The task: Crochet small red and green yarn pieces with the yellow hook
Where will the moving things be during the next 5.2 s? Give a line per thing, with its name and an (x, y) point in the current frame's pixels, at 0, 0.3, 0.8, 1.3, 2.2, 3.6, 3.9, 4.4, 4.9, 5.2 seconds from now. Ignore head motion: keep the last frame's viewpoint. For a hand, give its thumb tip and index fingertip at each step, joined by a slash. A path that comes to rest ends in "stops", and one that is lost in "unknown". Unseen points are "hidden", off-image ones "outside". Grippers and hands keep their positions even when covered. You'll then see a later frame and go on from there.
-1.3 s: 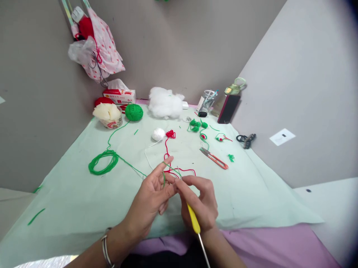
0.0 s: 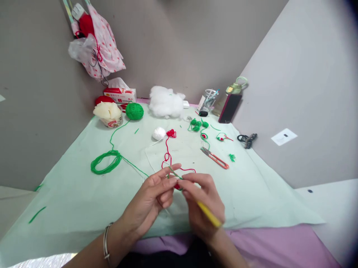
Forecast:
yellow crochet hook: (208, 214) (217, 187) (216, 186) (224, 188) (227, 181) (214, 184) (216, 176) (214, 206) (218, 189) (226, 189)
left hand: (180, 176)/(180, 164) (186, 182)/(182, 164) (185, 178)/(184, 168) (180, 176)/(180, 165) (183, 177)/(182, 171) (187, 182)/(173, 156) (184, 178)/(171, 155) (183, 178)/(166, 153) (187, 178)/(174, 157) (182, 174)/(182, 164)
right hand: (189, 187)/(179, 183) (189, 179)/(182, 178) (194, 177)/(186, 177) (199, 180)/(188, 181) (205, 176)/(195, 179) (193, 179)/(185, 181) (201, 172)/(192, 176) (189, 190)/(179, 184) (189, 181)/(181, 177) (197, 180)/(188, 177)

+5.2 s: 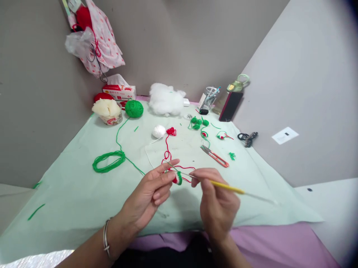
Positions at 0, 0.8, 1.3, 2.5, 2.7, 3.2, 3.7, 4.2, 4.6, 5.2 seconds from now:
yellow crochet hook: (227, 187) (225, 193) (219, 179) (210, 211) (227, 192) (222, 180) (213, 177) (223, 187) (218, 175) (196, 221)
left hand: (183, 172)/(182, 162) (182, 178)/(179, 159) (185, 178)/(182, 159) (184, 178)/(181, 160) (181, 173)/(181, 161) (187, 181)/(183, 161) (184, 178)/(180, 158) (181, 174)/(182, 164) (183, 176)/(183, 163) (183, 177)/(182, 161)
right hand: (197, 178)/(188, 175) (196, 183)/(184, 181) (199, 175)/(189, 176) (187, 186)/(178, 182) (197, 179)/(187, 178) (196, 174)/(189, 175) (192, 174)/(182, 175) (196, 178)/(187, 175) (197, 172)/(189, 173) (188, 189)/(178, 184)

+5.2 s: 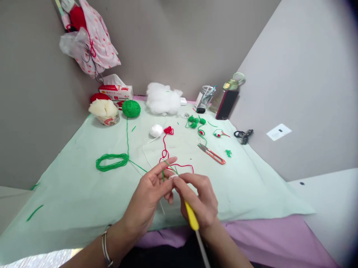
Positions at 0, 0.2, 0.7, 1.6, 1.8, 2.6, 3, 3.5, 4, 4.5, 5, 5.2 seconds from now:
yellow crochet hook: (191, 216) (228, 182) (225, 184) (207, 160) (209, 160) (210, 197) (207, 189) (214, 171) (216, 185) (214, 173) (218, 180) (196, 203)
red, white and green crochet piece: (173, 178) (176, 176) (176, 173) (176, 173) (178, 175) (178, 178) (177, 175) (179, 175) (170, 175) (175, 175) (182, 177) (175, 172)
right hand: (184, 186)/(174, 181) (199, 174)/(189, 175) (197, 175)/(189, 171) (196, 159)/(187, 165) (197, 160)/(189, 166) (190, 179)/(179, 175) (183, 174)/(174, 170) (190, 165)/(183, 166) (189, 177)/(176, 174) (192, 168)/(183, 169) (193, 171)/(184, 170) (185, 178)/(178, 172)

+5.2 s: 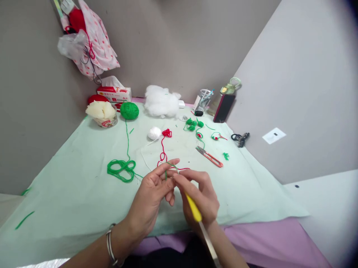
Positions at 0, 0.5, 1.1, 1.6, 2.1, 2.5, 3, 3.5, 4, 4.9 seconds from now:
yellow crochet hook: (194, 208) (218, 175) (225, 196) (222, 179) (226, 176) (219, 172) (225, 192) (217, 191) (219, 170) (218, 182)
red, white and green crochet piece: (173, 176) (183, 179) (176, 177) (182, 179) (177, 175) (181, 180) (177, 176) (177, 177) (181, 179) (183, 182)
right hand: (183, 182)/(176, 177) (197, 170)/(189, 170) (196, 185)/(186, 179) (199, 174)/(190, 175) (202, 172)/(192, 172) (203, 171)/(193, 174) (196, 179)/(187, 177) (194, 179)/(187, 174) (204, 170)/(194, 173) (193, 176)/(184, 174)

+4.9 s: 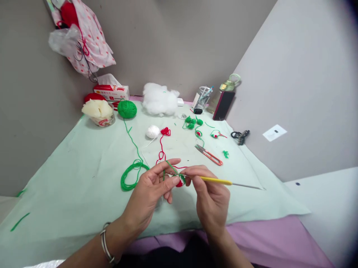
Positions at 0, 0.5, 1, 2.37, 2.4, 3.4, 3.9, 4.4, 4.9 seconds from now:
yellow crochet hook: (217, 181) (212, 179) (223, 183) (216, 176) (216, 173) (221, 203) (226, 184) (221, 172) (196, 207)
red, white and green crochet piece: (181, 181) (181, 179) (176, 178) (181, 178) (181, 177) (175, 176) (174, 175) (179, 182) (173, 173)
left hand: (186, 176)/(182, 160) (182, 174)/(182, 163) (180, 175)/(180, 163) (183, 175)/(182, 162) (183, 175)/(182, 162) (179, 176)/(180, 165) (179, 172)/(179, 159) (186, 179)/(187, 162) (185, 172)/(182, 158)
right hand: (191, 175)/(182, 173) (194, 171)/(185, 171) (198, 178)/(186, 178) (194, 170)/(187, 170) (195, 169)/(188, 169) (193, 188)/(184, 182) (199, 176)/(190, 175) (207, 170)/(198, 173) (186, 182)/(179, 175)

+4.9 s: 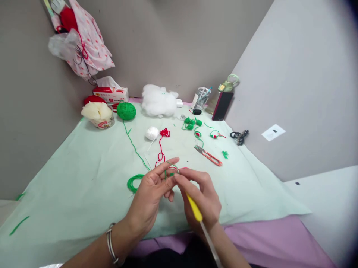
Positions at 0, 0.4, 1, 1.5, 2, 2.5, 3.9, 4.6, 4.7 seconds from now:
yellow crochet hook: (195, 208) (199, 208) (213, 178) (222, 175) (208, 176) (147, 116) (94, 78) (91, 70) (95, 74)
red, white and green crochet piece: (172, 175) (173, 176) (177, 179) (177, 179) (181, 182) (130, 143) (88, 116) (83, 112) (87, 115)
red thread snips: (209, 156) (209, 156) (209, 156) (209, 156) (209, 156) (203, 150) (129, 153) (123, 164) (124, 169)
left hand: (183, 173)/(181, 159) (183, 172)/(181, 159) (184, 175)/(180, 155) (182, 170)/(177, 155) (185, 175)/(182, 170) (124, 129)/(118, 128) (76, 105)/(69, 97) (69, 97)/(61, 91) (72, 101)/(66, 93)
right hand: (184, 183)/(177, 177) (188, 179)/(182, 173) (195, 171)/(188, 171) (195, 174)/(186, 172) (189, 171)/(181, 173) (210, 154)/(204, 153) (122, 165)/(123, 159) (117, 168)/(128, 175) (123, 166)/(132, 174)

